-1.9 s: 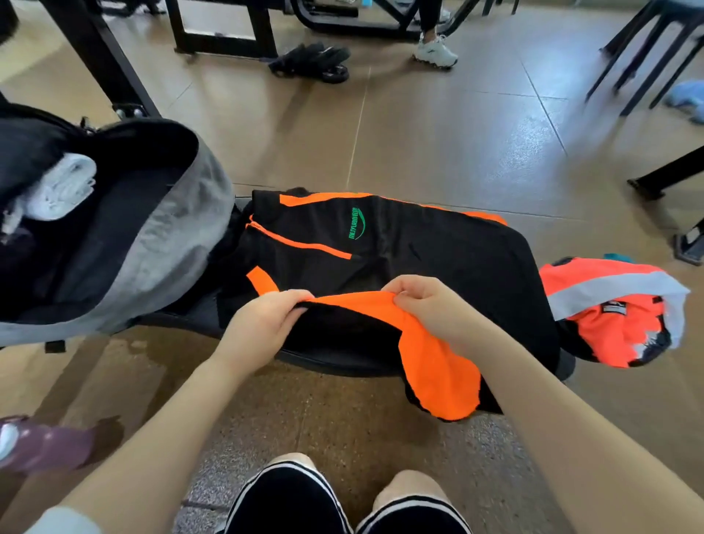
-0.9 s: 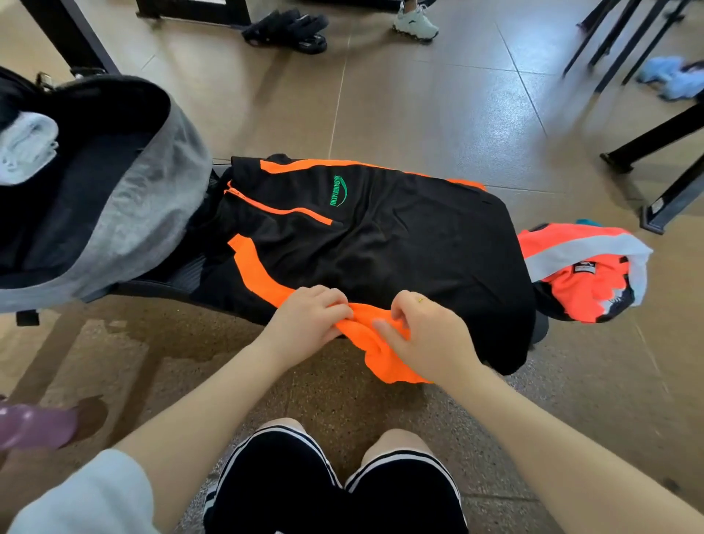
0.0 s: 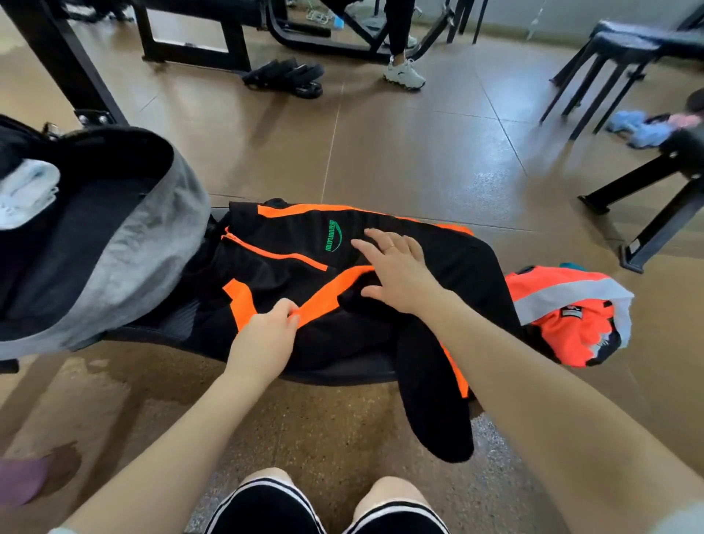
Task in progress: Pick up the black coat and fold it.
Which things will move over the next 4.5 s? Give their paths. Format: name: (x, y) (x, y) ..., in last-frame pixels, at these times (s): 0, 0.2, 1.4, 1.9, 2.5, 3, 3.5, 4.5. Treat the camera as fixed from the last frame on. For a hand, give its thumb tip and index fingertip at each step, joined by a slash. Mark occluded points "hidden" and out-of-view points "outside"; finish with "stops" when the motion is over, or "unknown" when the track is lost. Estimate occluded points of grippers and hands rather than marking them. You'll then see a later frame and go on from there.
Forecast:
black jacket with orange stripes: (357, 288) (362, 285) (389, 328) (375, 302) (367, 285) (360, 292) (363, 302) (355, 287)
left hand: (294, 308)/(293, 313) (293, 318)/(294, 315) (476, 460)/(462, 448) (365, 324)/(360, 334) (288, 337)/(285, 337) (299, 350)/(295, 345) (277, 395)/(285, 398) (262, 301)/(251, 298)
right hand: (358, 287)/(356, 238) (390, 345)/(418, 298) (561, 459)/(547, 456) (451, 273)/(455, 272) (336, 321)/(328, 312) (443, 325)/(425, 307) (372, 356)/(393, 363) (366, 271)/(368, 264)

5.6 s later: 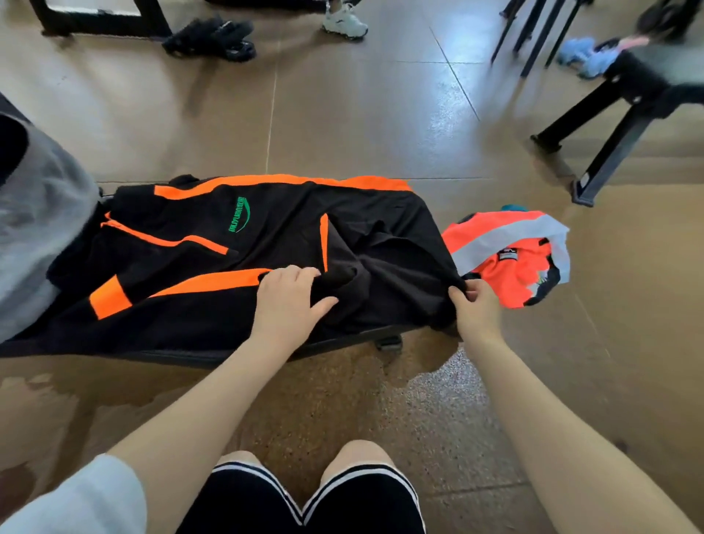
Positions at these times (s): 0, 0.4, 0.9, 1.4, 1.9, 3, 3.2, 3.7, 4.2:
black jacket with orange stripes: (275, 262) (290, 262) (275, 272) (285, 285) (278, 278) (275, 262) (270, 260) (256, 293) (253, 300)
left hand: (332, 297)/(315, 276) (307, 275)/(304, 283) (312, 337)/(303, 317) (269, 350)/(269, 309) (154, 344)/(141, 311) (202, 267)/(199, 255) (176, 267)/(184, 272) (70, 307)/(99, 288) (151, 362)/(157, 343)
right hand: (446, 289)/(451, 290) (491, 281)/(484, 262) (406, 338)/(406, 341) (381, 367)/(370, 333) (258, 353)/(260, 325) (275, 270)/(272, 282) (276, 261)/(269, 273) (207, 323)/(215, 315) (166, 332)/(163, 340)

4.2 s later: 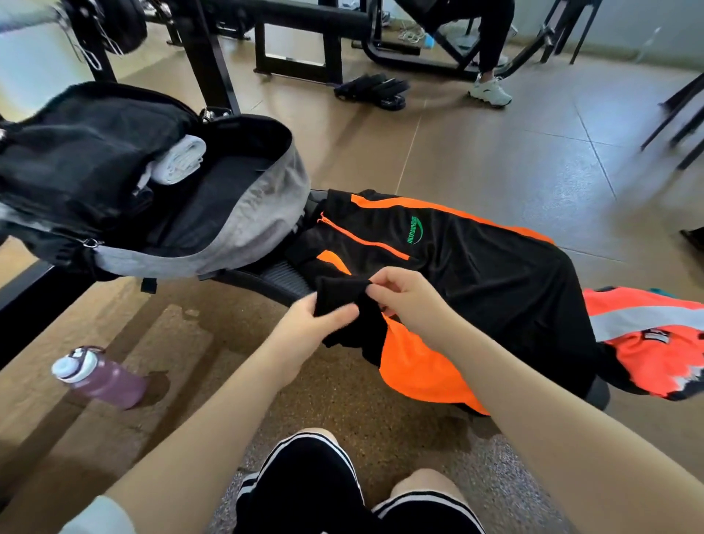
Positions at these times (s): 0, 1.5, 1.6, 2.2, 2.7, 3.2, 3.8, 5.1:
black jacket with orange stripes: (440, 286) (445, 300) (444, 305) (437, 287) (428, 274) (424, 274) (423, 276) (456, 276)
left hand: (354, 308)/(356, 296) (368, 351)/(389, 332) (373, 356)/(386, 356) (365, 315)/(362, 328) (312, 275)/(315, 256) (421, 310)/(407, 271) (425, 331)/(412, 267) (524, 336)/(504, 295)
right hand: (366, 290)/(364, 295) (339, 377)/(369, 315) (350, 370)/(369, 324) (435, 280)/(430, 283) (399, 257)/(405, 238) (448, 364)/(464, 345) (514, 331)/(507, 331) (580, 396)/(581, 379)

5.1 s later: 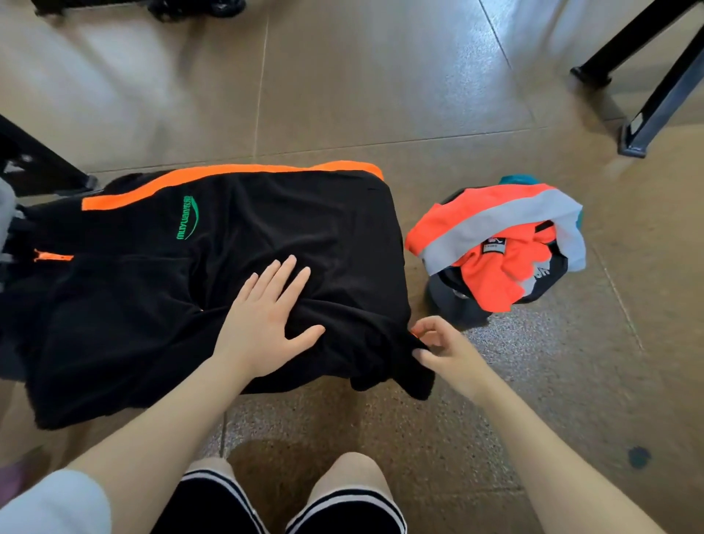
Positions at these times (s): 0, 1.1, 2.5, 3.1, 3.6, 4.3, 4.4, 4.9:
black jacket with orange stripes: (215, 281) (206, 288) (210, 284) (210, 284) (210, 293) (207, 278) (208, 270) (209, 261)
left hand: (320, 323)/(304, 269) (320, 330)/(304, 266) (311, 299)/(303, 269) (142, 262)/(140, 223) (158, 269)/(149, 241) (124, 240)/(107, 204) (128, 236)/(109, 198) (134, 221)/(102, 193)
right hand: (410, 356)/(410, 336) (432, 331)/(427, 331) (440, 278)/(442, 272) (145, 176)/(136, 168) (134, 190)/(138, 179) (148, 201)/(144, 203) (153, 192)/(134, 181) (154, 178)/(142, 161)

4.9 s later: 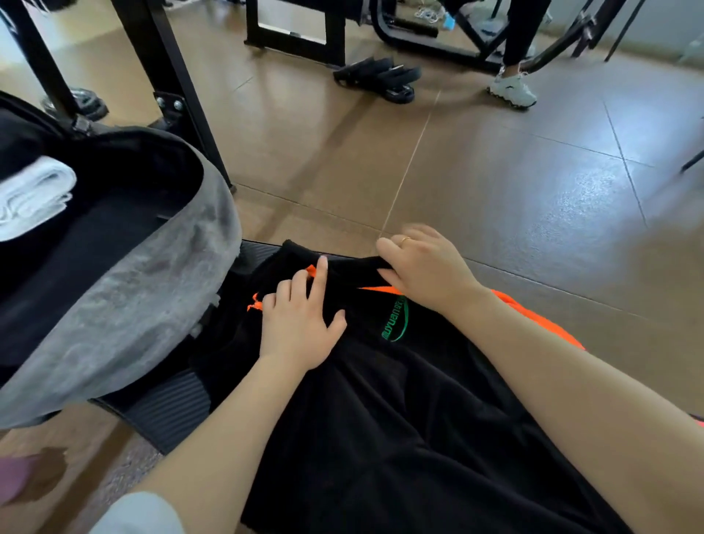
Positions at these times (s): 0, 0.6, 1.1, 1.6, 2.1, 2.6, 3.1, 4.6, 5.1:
black jacket with orange stripes: (412, 396) (405, 430) (412, 430) (425, 435) (418, 440) (409, 435) (402, 438) (448, 414) (404, 400)
left hand: (341, 307)/(319, 261) (322, 282)/(319, 282) (336, 286)/(359, 265) (386, 292)/(352, 262) (370, 290)/(375, 278) (370, 365)/(386, 327) (430, 361)/(441, 319) (572, 347)/(588, 348) (558, 400)/(569, 402)
right hand: (386, 277)/(393, 261) (407, 319)/(420, 284) (452, 275)/(462, 275) (445, 378)/(453, 393) (460, 366)/(465, 360) (448, 393)/(456, 349) (495, 426)/(511, 385) (640, 390)/(641, 374) (612, 490)/(592, 449)

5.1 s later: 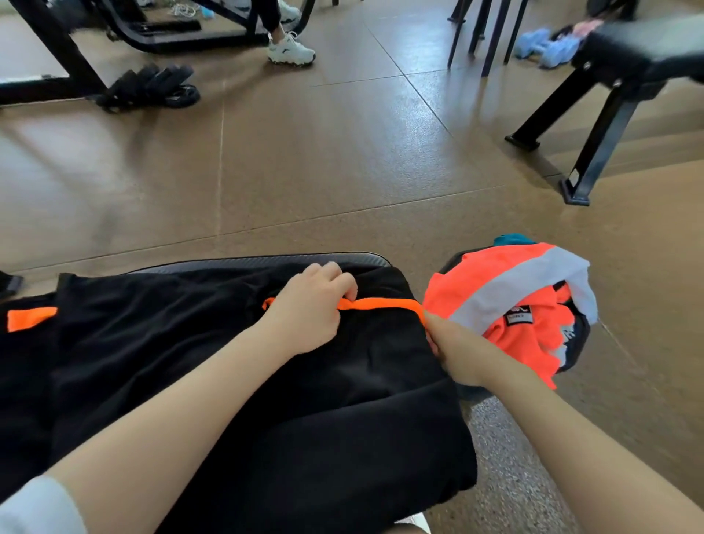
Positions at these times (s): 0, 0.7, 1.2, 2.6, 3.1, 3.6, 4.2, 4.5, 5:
black jacket with orange stripes: (220, 391) (222, 390) (224, 400) (191, 419) (220, 424) (271, 380) (231, 392) (215, 396) (228, 417)
left hand: (333, 304)/(349, 300) (296, 261)/(285, 242) (40, 351)/(8, 319) (268, 318)/(273, 311) (349, 259)/(341, 257) (407, 264)/(397, 263) (433, 352)/(424, 339) (424, 436)/(404, 389) (416, 422)/(411, 380)
right hand: (426, 347)/(404, 324) (405, 265)/(397, 256) (120, 300)/(110, 290) (383, 280)/(379, 271) (443, 274)/(428, 267) (408, 282)/(418, 290) (495, 294)/(499, 302) (524, 285)/(517, 280) (452, 298)/(462, 307)

